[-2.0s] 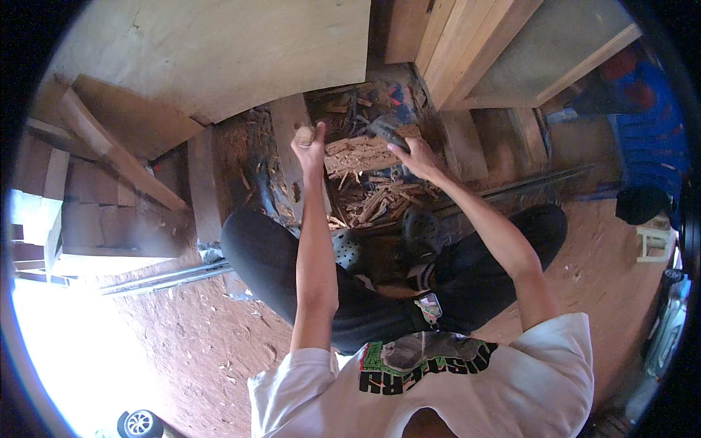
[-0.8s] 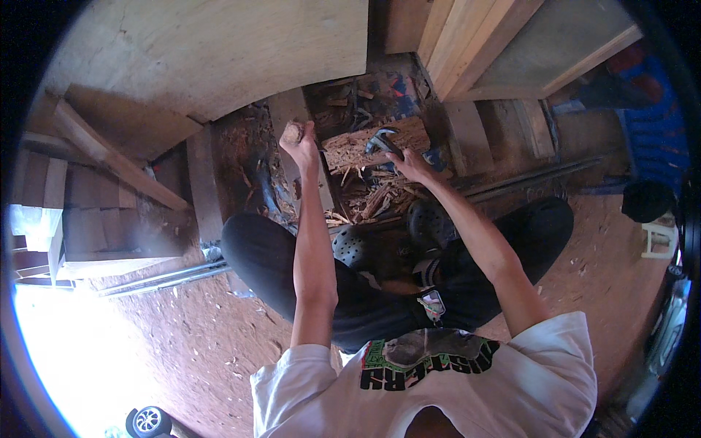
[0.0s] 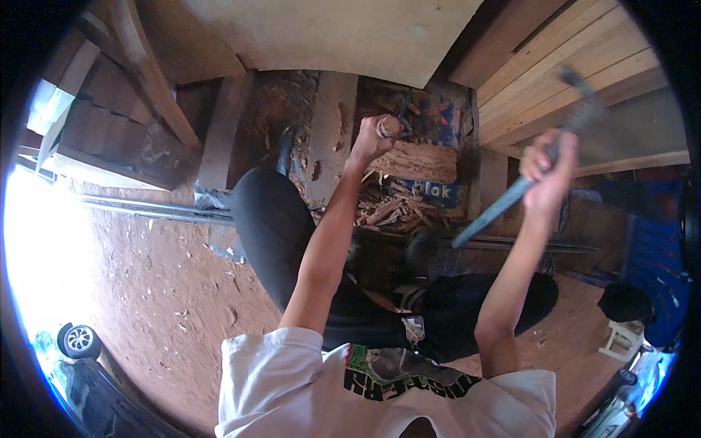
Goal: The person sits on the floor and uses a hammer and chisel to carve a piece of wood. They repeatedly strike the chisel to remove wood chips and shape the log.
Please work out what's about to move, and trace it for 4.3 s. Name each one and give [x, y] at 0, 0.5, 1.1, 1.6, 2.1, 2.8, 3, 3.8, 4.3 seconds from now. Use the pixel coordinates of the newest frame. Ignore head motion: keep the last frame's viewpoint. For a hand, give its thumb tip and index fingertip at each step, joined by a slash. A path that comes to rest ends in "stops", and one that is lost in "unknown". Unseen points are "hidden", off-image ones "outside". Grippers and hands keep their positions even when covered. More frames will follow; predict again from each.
claw hammer with blue-grey handle: [531, 177] [443, 191] [431, 202] [428, 213] [441, 207] [443, 175] [442, 185] [427, 203] [423, 205]
wooden-handled chisel: [383, 131] [380, 133] [325, 132] [339, 126] [358, 130] [355, 123] [345, 122] [318, 118] [339, 134]
rough chipped log: [410, 161] [410, 161] [410, 161] [410, 161] [410, 161] [410, 161] [410, 161] [418, 170] [421, 170]
left hand: [398, 131]/[392, 127] [394, 131]/[389, 130] [328, 111]/[319, 122] [355, 112]/[337, 115] [378, 123]/[360, 120] [378, 116]/[367, 121] [362, 113]/[348, 112] [325, 95]/[320, 109] [347, 117]/[341, 128]
right hand: [570, 137]/[547, 142] [423, 150]/[428, 159] [412, 175]/[421, 188] [418, 180]/[422, 194] [423, 168]/[430, 179] [420, 141]/[427, 145] [422, 158]/[430, 160] [412, 184]/[422, 184] [409, 187]/[418, 188]

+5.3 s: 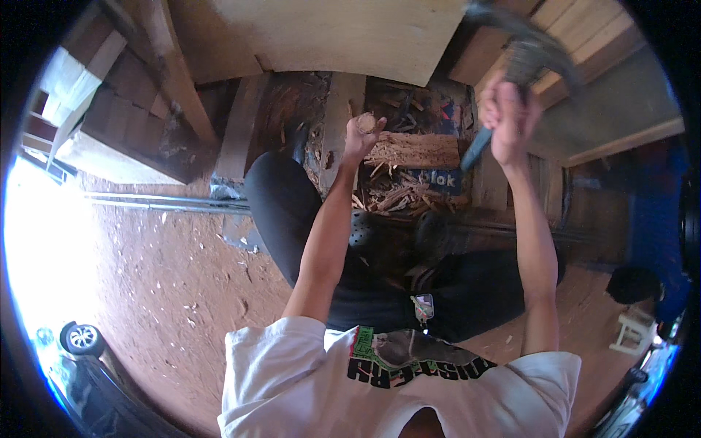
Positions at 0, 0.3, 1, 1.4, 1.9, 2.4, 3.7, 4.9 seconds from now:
claw hammer with blue-grey handle: [509, 101] [434, 155] [434, 191] [431, 190] [431, 191] [489, 116] [445, 185] [465, 156]
wooden-handled chisel: [365, 127] [370, 128] [328, 138] [329, 126] [342, 128] [363, 119] [361, 125] [367, 127]
left hand: [384, 120]/[372, 130] [389, 124]/[377, 128] [320, 118]/[316, 123] [326, 109]/[323, 116] [347, 113]/[344, 121] [380, 112]/[372, 122] [376, 117]/[370, 122] [384, 119]/[375, 128]
right hand: [507, 90]/[486, 89] [402, 133]/[415, 134] [415, 175]/[427, 179] [413, 175]/[425, 179] [413, 177]/[423, 180] [473, 89]/[471, 104] [426, 168]/[438, 173] [443, 125]/[448, 119]

